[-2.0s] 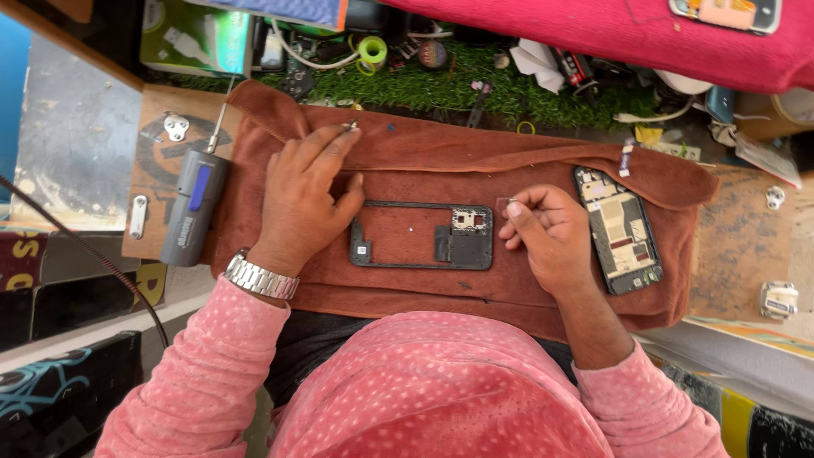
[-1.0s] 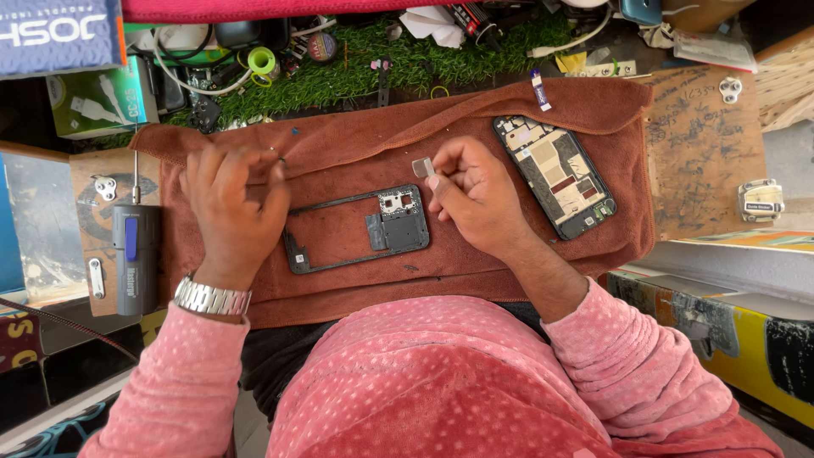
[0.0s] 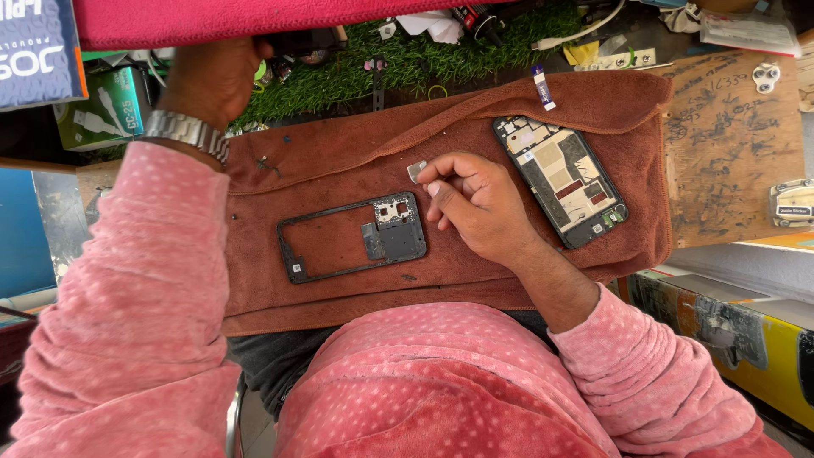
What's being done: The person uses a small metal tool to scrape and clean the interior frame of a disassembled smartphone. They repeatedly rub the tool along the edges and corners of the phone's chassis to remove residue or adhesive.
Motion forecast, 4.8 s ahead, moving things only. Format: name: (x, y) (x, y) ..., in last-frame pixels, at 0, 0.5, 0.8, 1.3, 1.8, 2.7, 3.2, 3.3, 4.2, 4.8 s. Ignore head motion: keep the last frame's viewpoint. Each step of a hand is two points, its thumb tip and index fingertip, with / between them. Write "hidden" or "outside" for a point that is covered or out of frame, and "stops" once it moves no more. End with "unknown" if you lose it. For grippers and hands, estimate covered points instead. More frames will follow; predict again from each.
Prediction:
small flat metal scraper blade: (417, 170) (417, 170) (418, 169) (421, 171) (418, 176) (418, 175) (418, 174) (418, 173) (414, 186) (385, 207)
left hand: outside/(261, 19) (277, 7)/(283, 7) outside (279, 41)/(265, 27) (211, 60)/(184, 63) (238, 23)/(222, 34) (224, 22)/(215, 48) (240, 27)/(227, 39) (380, 274)/(341, 202) (381, 296)/(344, 214)
right hand: (436, 188)/(423, 181) (435, 187)/(424, 179) (435, 186)/(424, 178) (433, 186)/(439, 156) (428, 189)/(435, 159) (430, 188)/(434, 162) (429, 186)/(435, 159) (429, 186)/(435, 159) (422, 190)/(415, 184) (390, 206)/(386, 198)

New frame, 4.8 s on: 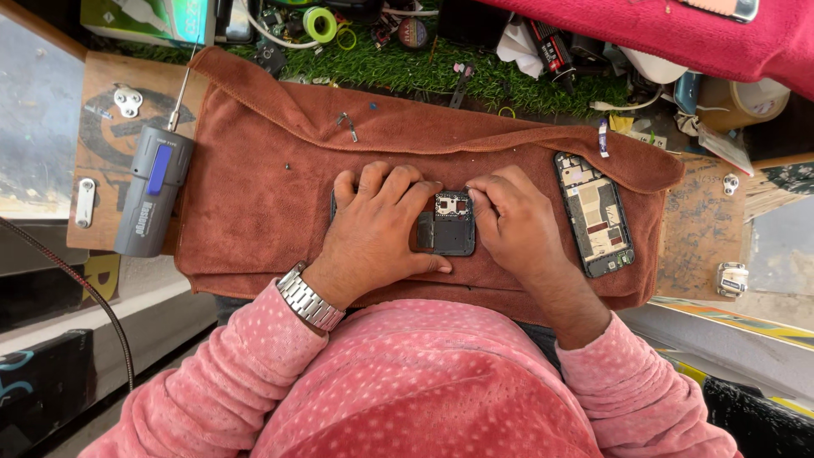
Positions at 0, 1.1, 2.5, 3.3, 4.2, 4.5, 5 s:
small flat metal scraper blade: (468, 192) (466, 193) (458, 191) (468, 190) (463, 192) (459, 188) (455, 183)
right hand: (475, 192)/(472, 184) (473, 195)/(470, 188) (462, 192)/(462, 186) (473, 189)/(474, 183) (470, 193)/(470, 187) (463, 187)/(465, 183) (458, 186)/(462, 181)

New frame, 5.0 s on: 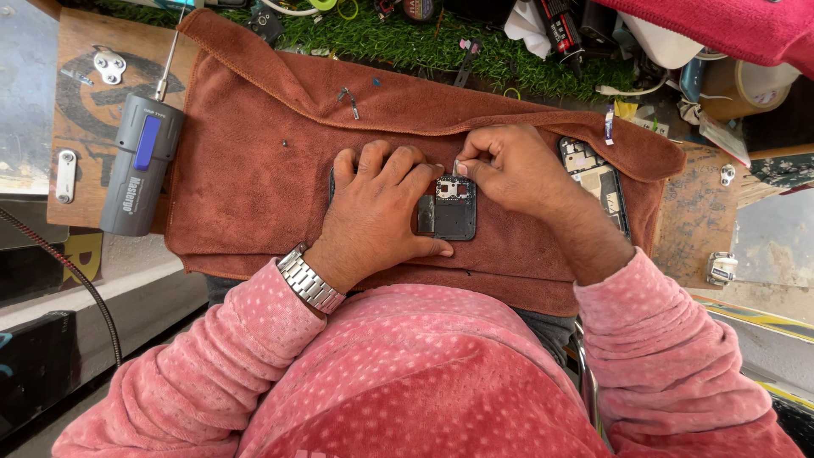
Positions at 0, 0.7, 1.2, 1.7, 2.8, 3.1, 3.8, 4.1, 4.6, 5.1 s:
small flat metal scraper blade: (457, 168) (477, 177) (470, 176) (470, 180) (495, 160) (494, 161) (503, 155) (473, 173) (464, 173) (464, 177)
left hand: (446, 259)/(437, 172) (446, 261)/(437, 170) (449, 260)/(439, 169) (447, 261)/(439, 170) (465, 189)/(442, 168) (463, 185)/(448, 174) (459, 185)/(445, 164) (416, 140)/(404, 145) (439, 250)/(423, 167) (438, 250)/(423, 166)
right hand: (460, 171)/(464, 167) (482, 180)/(479, 177) (474, 179)/(474, 182) (472, 181)/(475, 185) (505, 163)/(499, 159) (503, 165)/(498, 161) (511, 164)/(506, 159) (480, 178)/(482, 174) (466, 176)/(470, 169) (469, 182)/(469, 171)

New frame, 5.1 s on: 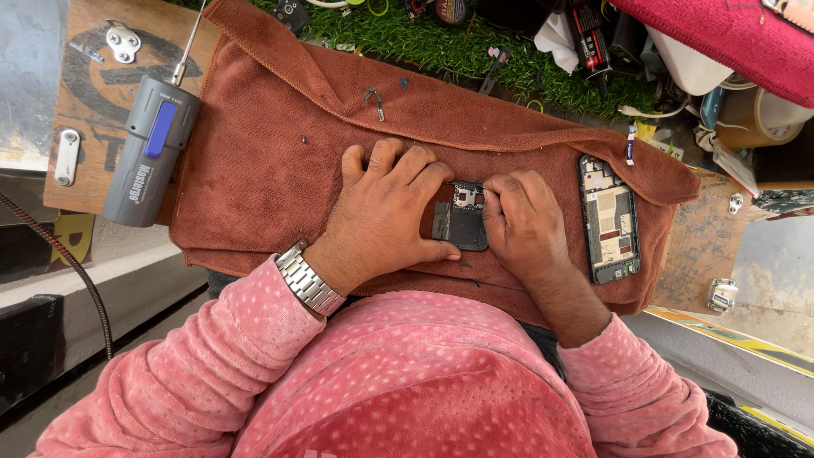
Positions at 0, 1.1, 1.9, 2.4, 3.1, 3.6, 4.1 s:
small flat metal scraper blade: (483, 190) (481, 186) (479, 187) (476, 178) (503, 188) (478, 207) (477, 204)
left hand: (453, 262)/(446, 176) (454, 261)/(445, 176) (453, 263)/(446, 178) (454, 262)/(447, 178) (457, 262)/(450, 175) (470, 225)/(466, 206) (464, 212)/(455, 201)
right hand: (488, 195)/(490, 184) (487, 183)/(486, 177) (486, 186)/(485, 181) (478, 182)/(484, 181) (511, 191)/(504, 185) (483, 219)/(481, 208) (488, 209)/(486, 202)

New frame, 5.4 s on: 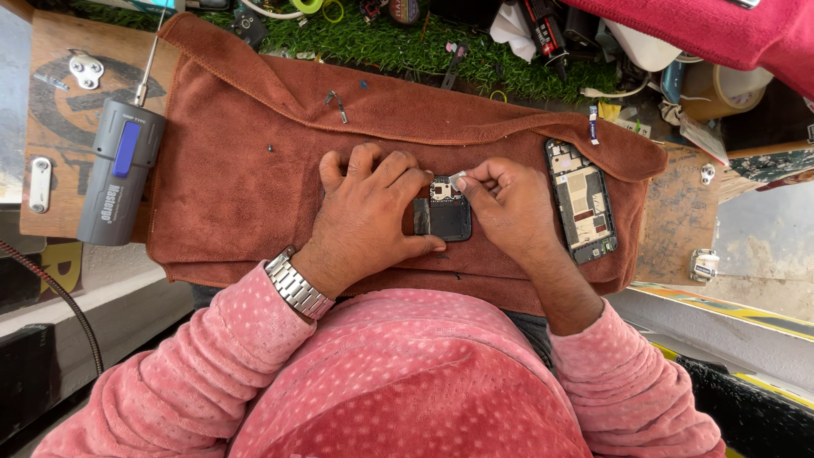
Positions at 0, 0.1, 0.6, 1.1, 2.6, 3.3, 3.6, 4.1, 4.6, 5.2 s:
black phone mid-frame: (404, 209) (404, 210) (404, 209) (402, 208) (401, 208) (420, 218) stops
small flat metal scraper blade: (457, 179) (455, 178) (460, 179) (455, 175) (457, 175) (501, 169) (455, 222) (450, 253) (448, 245) (443, 245)
left hand: (439, 252)/(425, 179) (439, 252)/(424, 181) (440, 253)/(425, 179) (438, 252)/(424, 175) (433, 254)/(421, 177) (465, 209)/(410, 134) (452, 233)/(449, 216) (448, 253)/(437, 251) (444, 240)/(441, 245) (435, 241)/(435, 247)
right hand: (460, 180)/(462, 183) (460, 180)/(462, 182) (463, 178)/(465, 179) (460, 180)/(463, 169) (466, 179)/(464, 174) (502, 176)/(502, 168) (457, 233)/(460, 220) (453, 262)/(458, 250) (453, 254)/(452, 244) (452, 257)/(457, 253)

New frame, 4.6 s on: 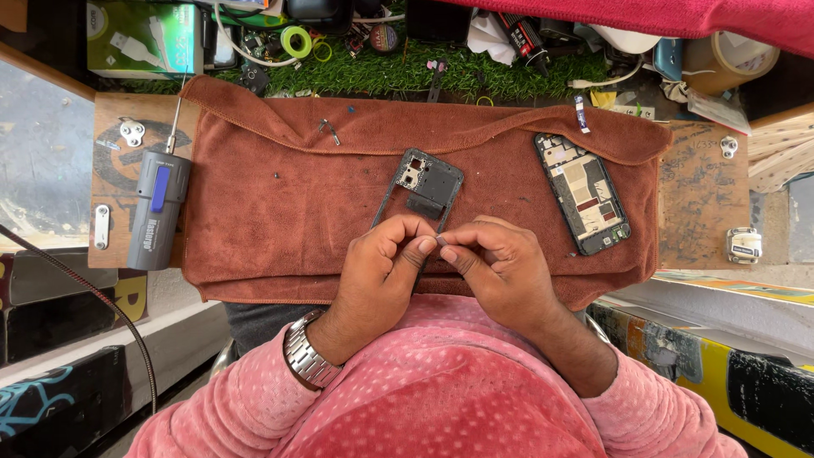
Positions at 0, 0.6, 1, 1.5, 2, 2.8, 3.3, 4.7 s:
black phone mid-frame: (411, 219) (411, 219) (411, 219) (411, 219) (442, 219) (439, 213) stops
small flat metal scraper blade: (439, 240) (436, 242) (436, 237) (480, 211) (482, 153) (434, 150) (436, 135) (430, 151)
left hand: (431, 236)/(432, 242) (427, 238)/(430, 244) (424, 232)/(428, 238) (429, 244)/(422, 232) (429, 216)/(424, 181) (433, 291)/(422, 180) stops
right hand: (446, 250)/(444, 240) (445, 252)/(450, 248) (439, 246)/(444, 244) (469, 215)/(468, 215) (472, 162)/(473, 151) (437, 146)/(442, 143) (435, 141)/(446, 141) (434, 153)/(438, 150)

